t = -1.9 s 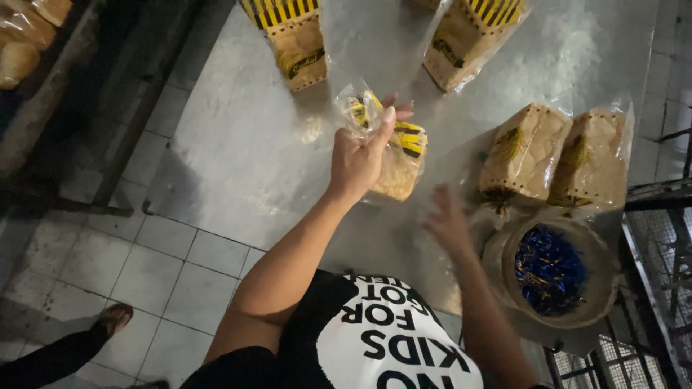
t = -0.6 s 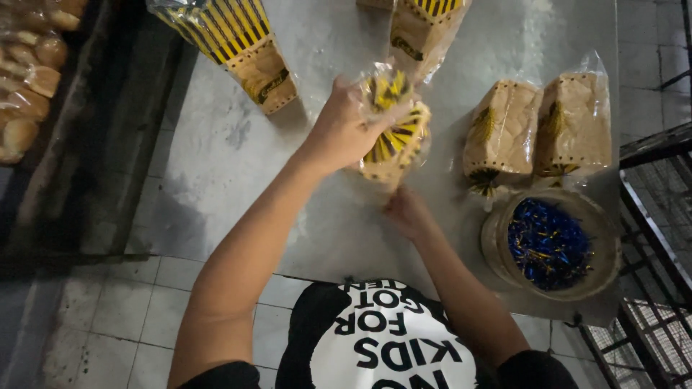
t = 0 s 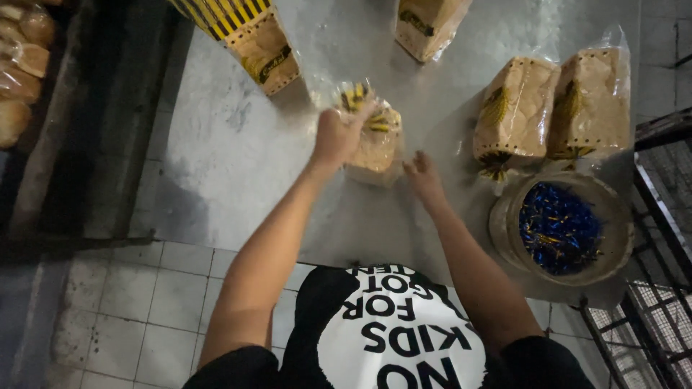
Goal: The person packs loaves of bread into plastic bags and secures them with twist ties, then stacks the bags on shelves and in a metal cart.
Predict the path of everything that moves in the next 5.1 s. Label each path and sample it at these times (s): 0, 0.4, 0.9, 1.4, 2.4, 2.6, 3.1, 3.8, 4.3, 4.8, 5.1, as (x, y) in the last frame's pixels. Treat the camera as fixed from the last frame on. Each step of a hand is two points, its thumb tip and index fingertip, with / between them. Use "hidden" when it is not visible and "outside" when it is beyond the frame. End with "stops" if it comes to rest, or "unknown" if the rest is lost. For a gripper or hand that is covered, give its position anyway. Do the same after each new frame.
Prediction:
bread loaf in yellow-striped plastic bag: (374, 138) (388, 158) (384, 158) (386, 160) (405, 141) (417, 148) (399, 142) (396, 142) (390, 145) stops
metallic twist tie: hidden hidden hidden hidden hidden hidden hidden (566, 204) (408, 129) (390, 136) (390, 127)
left hand: (374, 116)/(367, 126) (381, 131)/(374, 131) (365, 119)/(370, 110) (384, 132)/(396, 128) (397, 135)/(401, 130) (401, 123)/(406, 118) (378, 131)/(378, 134) (376, 126)/(382, 127) (383, 140)/(386, 128) (377, 123)/(391, 126) (375, 123)/(385, 123)
right hand: (406, 163)/(416, 153) (378, 144)/(375, 99) (388, 114)/(389, 113) (391, 137)/(399, 144) (427, 170)/(432, 143) (477, 167)/(476, 150) (541, 207)/(540, 204) (578, 199)/(580, 199) (408, 122)/(409, 120) (404, 127)/(397, 120) (400, 129)/(395, 122)

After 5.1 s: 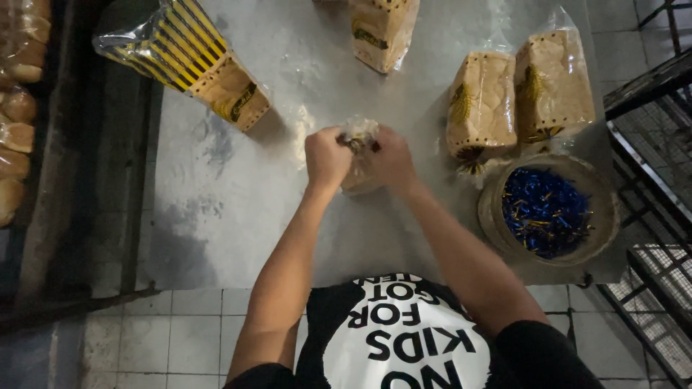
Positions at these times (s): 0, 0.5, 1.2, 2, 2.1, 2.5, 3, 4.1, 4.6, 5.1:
bread loaf in yellow-striped plastic bag: (360, 160) (362, 147) (372, 165) (366, 166) (366, 165) (369, 169) (367, 170) (407, 122) (431, 118) (431, 118)
metallic twist tie: (359, 143) (354, 143) (358, 144) (352, 145) (354, 145) (355, 146) (352, 143) (438, 182) hidden hidden
left hand: (344, 141)/(354, 139) (339, 149)/(351, 144) (352, 146)/(356, 144) (344, 155)/(349, 143) (344, 154)/(348, 146) (345, 152)/(353, 142) (342, 155)/(354, 142) (417, 174)/(426, 142) (328, 168)/(312, 155) (169, 50)/(106, 36)
right hand: (369, 142)/(364, 137) (353, 160)/(361, 150) (373, 141)/(373, 138) (356, 145)/(364, 150) (361, 148)/(367, 153) (369, 139)/(367, 142) (359, 149)/(364, 152) (417, 195)/(417, 189) (399, 225)/(399, 219) (389, 233)/(388, 228)

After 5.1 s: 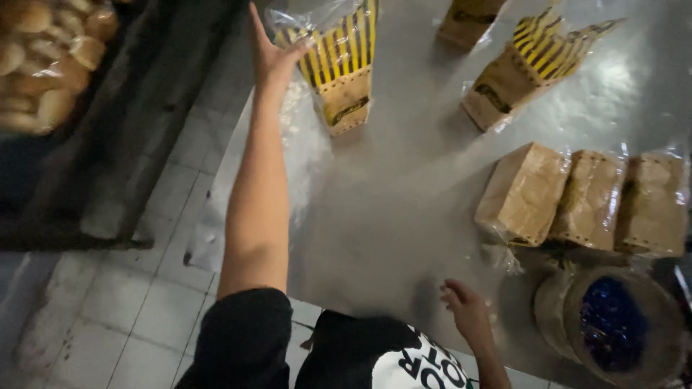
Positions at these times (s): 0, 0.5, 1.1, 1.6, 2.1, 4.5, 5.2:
bread loaf in yellow-striped plastic bag: (342, 89) (377, 104) (441, 283) (486, 290) (494, 301) (445, 278) (490, 258)
left hand: (309, 43)/(257, 9) (369, 56)/(367, 61) (455, 233)/(453, 239) (510, 349)/(568, 301) (521, 293)/(515, 295) (475, 289)/(476, 245) (532, 249)/(544, 232)
right hand: (449, 292)/(445, 284) (447, 297)/(458, 282) (533, 293)/(510, 285) (589, 337)/(544, 315) (554, 354)/(553, 315) (452, 303)/(468, 281) (466, 292)/(446, 277)

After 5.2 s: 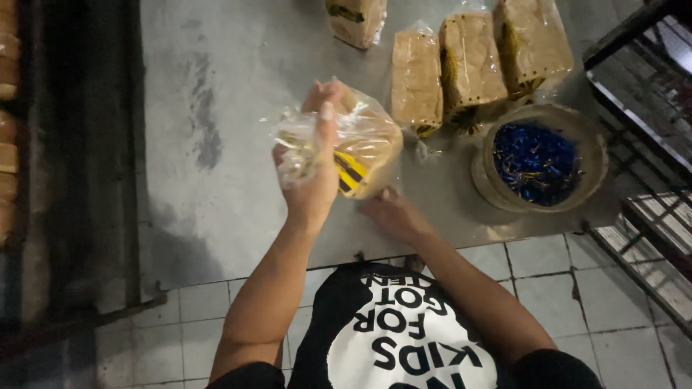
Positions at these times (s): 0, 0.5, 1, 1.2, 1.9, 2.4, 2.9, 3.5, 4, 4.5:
bread loaf in yellow-striped plastic bag: (357, 146) (377, 184) (381, 175) (374, 168) (357, 187) (360, 198) (351, 175) (359, 161) (378, 179) (362, 158)
left hand: (328, 109)/(340, 90) (350, 147)/(393, 122) (386, 174)/(400, 128) (377, 138)/(384, 124) (352, 168)/(336, 139) (370, 185)/(359, 153) (338, 167)/(337, 159) (335, 155)/(334, 161) (370, 176)/(373, 157) (347, 154)/(348, 151)
right hand: (382, 192)/(368, 189) (400, 198)/(401, 167) (397, 180)/(389, 178) (423, 169)/(389, 169) (382, 172)/(382, 130) (357, 175)/(356, 172) (351, 204)/(371, 137) (378, 158)/(364, 119) (378, 157)/(369, 154) (501, 149)/(504, 139)

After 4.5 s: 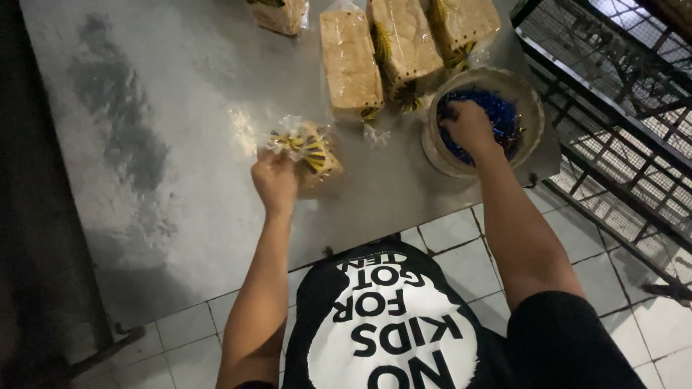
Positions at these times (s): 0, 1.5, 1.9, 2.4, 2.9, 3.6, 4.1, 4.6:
bread loaf in yellow-striped plastic bag: (309, 155) (333, 154) (337, 152) (334, 150) (331, 149) (336, 162) stops
metallic twist tie: hidden (357, 140) (341, 148) (331, 139) (325, 136) (332, 150) (326, 145) (325, 140)
left hand: (292, 153)/(293, 150) (324, 143)/(316, 127) (326, 148)/(326, 147) (321, 141)/(325, 138) (323, 139)/(321, 135) (321, 144)/(324, 140) (318, 140)/(320, 141) (313, 140)/(319, 141)
right hand: (447, 120)/(447, 109) (350, 148)/(344, 136) (324, 145)/(328, 137) (328, 154)/(334, 144) (324, 155)/(328, 137) (338, 142)/(341, 153) (338, 138)/(341, 138) (336, 141)/(350, 145)

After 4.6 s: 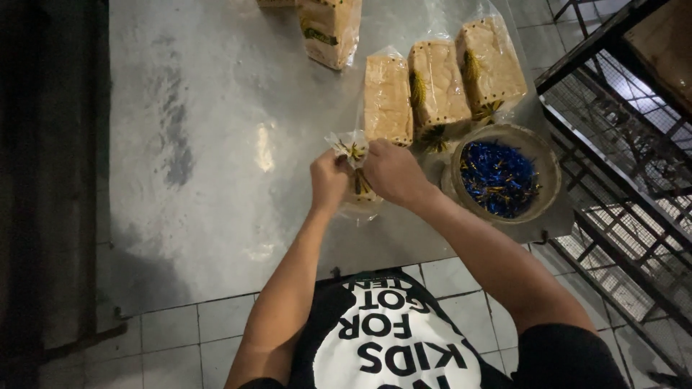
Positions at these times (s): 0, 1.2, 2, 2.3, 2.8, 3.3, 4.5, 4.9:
bread loaf in yellow-striped plastic bag: (361, 187) (359, 185) (368, 186) (367, 184) (364, 185) (359, 187) (319, 156) (345, 166)
metallic twist tie: (355, 163) (341, 163) (345, 159) (339, 158) (328, 159) (337, 161) (304, 200) (341, 187)
left hand: (344, 162)/(348, 163) (342, 162)/(349, 158) (352, 161)/(355, 159) (353, 160)/(355, 158) (355, 159)/(357, 158) (349, 161)/(352, 159) (328, 203)/(328, 178) (310, 186)/(315, 188)
right hand: (365, 166)/(376, 172) (358, 170)/(360, 166) (370, 161)/(374, 169) (359, 163)/(369, 167) (374, 159)/(367, 164) (355, 166)/(364, 168) (353, 221)/(355, 200) (366, 138)/(386, 120)

